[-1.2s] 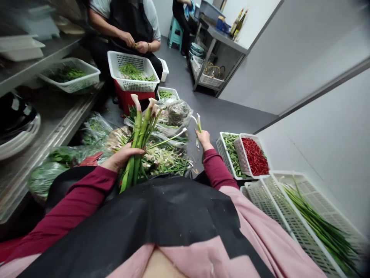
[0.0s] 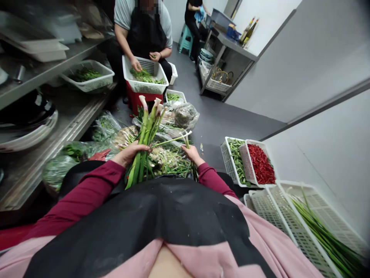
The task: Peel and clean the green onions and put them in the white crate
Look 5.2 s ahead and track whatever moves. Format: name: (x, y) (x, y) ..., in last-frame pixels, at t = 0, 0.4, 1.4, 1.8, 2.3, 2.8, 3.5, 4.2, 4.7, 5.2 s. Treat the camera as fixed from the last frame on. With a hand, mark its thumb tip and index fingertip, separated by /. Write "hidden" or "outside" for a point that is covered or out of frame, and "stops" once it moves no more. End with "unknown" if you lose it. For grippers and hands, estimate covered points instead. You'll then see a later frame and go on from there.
bunch of thick green onions: (143, 142) (152, 147) (154, 146) (156, 147) (153, 143) (147, 143) (152, 143) (148, 144) (153, 144) (145, 142)
small bunch of thin peeled green onions: (191, 154) (184, 148) (178, 149) (176, 149) (193, 148) (192, 147) (191, 146) (199, 149) (176, 149) (207, 142)
left hand: (150, 148)/(151, 147) (157, 151)/(161, 149) (158, 151)/(162, 149) (160, 153)/(164, 149) (157, 153)/(161, 152) (154, 150)/(155, 149) (157, 153)/(158, 151) (156, 152)/(157, 150) (159, 153)/(161, 151) (154, 149)/(153, 147)
right hand: (180, 146)/(181, 146) (183, 134)/(182, 139) (171, 143)/(173, 143) (168, 142)/(170, 143) (182, 143)/(184, 148) unknown

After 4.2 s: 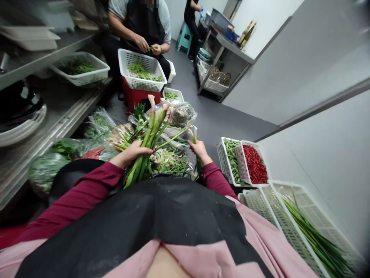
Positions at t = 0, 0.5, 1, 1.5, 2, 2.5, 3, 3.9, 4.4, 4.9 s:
bunch of thick green onions: (146, 143) (150, 144) (142, 141) (148, 143) (141, 141) (145, 143) (146, 145) (145, 144) (150, 144) (134, 137)
small bunch of thin peeled green onions: (197, 149) (174, 149) (205, 142) (172, 148) (208, 141) (173, 151) (172, 152) (173, 153) (176, 145) (191, 144)
left hand: (154, 151)/(154, 149) (157, 153)/(158, 150) (151, 148)/(151, 146) (155, 151)/(154, 149) (149, 151)/(149, 149) (153, 151)/(151, 149) (153, 152)/(152, 150) (152, 152)/(151, 150) (156, 154)/(152, 152) (143, 152)/(141, 147)
right hand: (189, 140)/(192, 146) (161, 149)/(165, 152) (199, 134)/(199, 133) (164, 147)/(162, 147) (202, 134)/(202, 136) (162, 154)/(163, 155) (163, 157)/(164, 158) (164, 159)/(166, 160) (174, 144)/(174, 145) (186, 140)/(187, 141)

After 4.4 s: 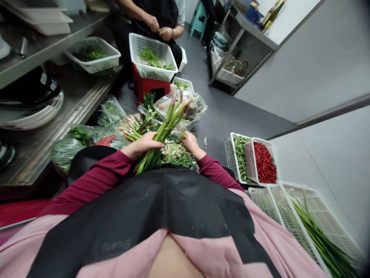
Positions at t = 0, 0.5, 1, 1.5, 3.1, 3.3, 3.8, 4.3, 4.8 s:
bunch of thick green onions: (160, 136) (145, 128) (161, 132) (161, 132) (150, 125) (149, 126) (151, 127) (147, 127) (147, 126)
small bunch of thin peeled green onions: (185, 138) (200, 138) (193, 140) (193, 141) (193, 143) (193, 144) (192, 145) (194, 142) (196, 139)
left hand: (165, 146)/(162, 143) (153, 143)/(151, 138) (165, 150)/(165, 144) (165, 150)/(161, 145) (155, 140)/(154, 136) (155, 140)/(154, 136) (156, 143)/(154, 139) (154, 147)/(150, 143) (154, 145)/(151, 140)
right hand: (183, 137)/(182, 138) (195, 134)/(196, 134) (185, 134)/(182, 134) (188, 137)/(186, 136) (187, 149)/(185, 148) (188, 151)/(185, 151) (186, 147)/(186, 148) unknown

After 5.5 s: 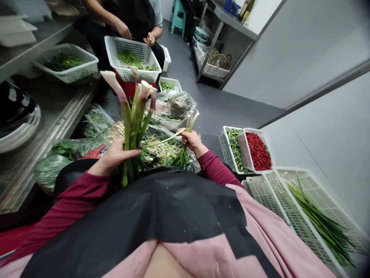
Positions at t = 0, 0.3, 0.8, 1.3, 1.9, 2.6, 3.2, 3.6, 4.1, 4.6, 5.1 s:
bunch of thick green onions: (132, 133) (128, 132) (152, 136) (146, 138) (145, 136) (132, 135) (144, 137) (148, 137) (144, 136) (137, 138) (140, 138)
small bunch of thin peeled green onions: (187, 138) (184, 144) (182, 135) (173, 140) (181, 137) (221, 109) (165, 137) (169, 136) (195, 133) (190, 131) (172, 134)
left hand: (142, 152)/(140, 147) (139, 147)/(136, 142) (158, 148)/(158, 143) (154, 143)/(160, 138) (152, 141)/(155, 139) (141, 139)/(141, 138) (150, 141)/(154, 138) (155, 142)/(156, 139) (153, 142)/(151, 144) (147, 141)/(146, 143) (148, 143)/(147, 143)
right hand: (180, 133)/(179, 131) (175, 145)/(175, 136) (178, 124)/(177, 129) (163, 135)/(166, 137) (172, 134)/(174, 133) (214, 101)/(215, 104) (154, 135)/(157, 134) (159, 131)/(163, 133) (189, 124)/(191, 127) (179, 132)/(181, 131) (168, 136)/(168, 136)

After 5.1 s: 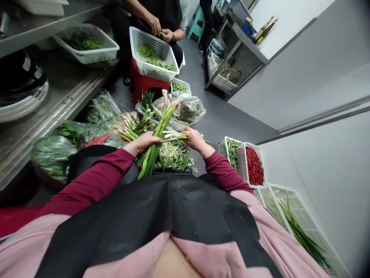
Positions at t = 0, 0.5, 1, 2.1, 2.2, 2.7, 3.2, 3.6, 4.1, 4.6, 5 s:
small bunch of thin peeled green onions: (186, 137) (187, 137) (201, 131) (197, 141) (198, 147) (186, 138) (177, 134) (189, 137) (207, 141) (183, 140) (181, 139)
left hand: (164, 142)/(162, 142) (166, 143)/(164, 143) (166, 144)/(163, 142) (163, 143)/(159, 142) (162, 141)/(159, 141) (167, 141)/(167, 142) (168, 144)/(171, 142) (168, 143)/(167, 140) (165, 143)/(165, 139) (167, 144)/(168, 142) (169, 142)/(169, 138)
right hand: (181, 138)/(181, 138) (182, 139)/(183, 141) (200, 130)/(202, 128) (190, 140)/(194, 142) (189, 140)/(192, 142) (178, 137)/(178, 135) (174, 133)/(177, 136) (188, 128)/(189, 132) (204, 132)/(205, 133) (175, 139)/(172, 136) (174, 134)/(174, 134)

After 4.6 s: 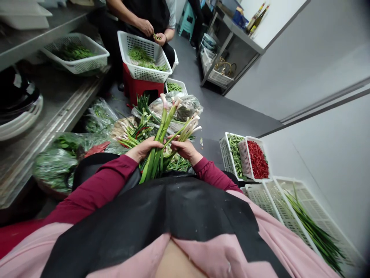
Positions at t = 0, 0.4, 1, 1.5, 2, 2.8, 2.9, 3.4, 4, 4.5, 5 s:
small bunch of thin peeled green onions: (180, 141) (179, 140) (178, 139) (179, 141) (209, 128) (178, 139) (178, 140) (206, 129) (176, 144) (206, 129) (203, 137)
right hand: (172, 141)/(169, 137) (171, 135)/(171, 135) (168, 137)/(170, 136) (170, 143)/(169, 140) (206, 120)/(209, 117) (178, 138)/(178, 137) (172, 140)/(172, 141) (203, 123)/(201, 125) (170, 144)/(168, 142) (203, 127)/(202, 126) (198, 136)/(201, 136)

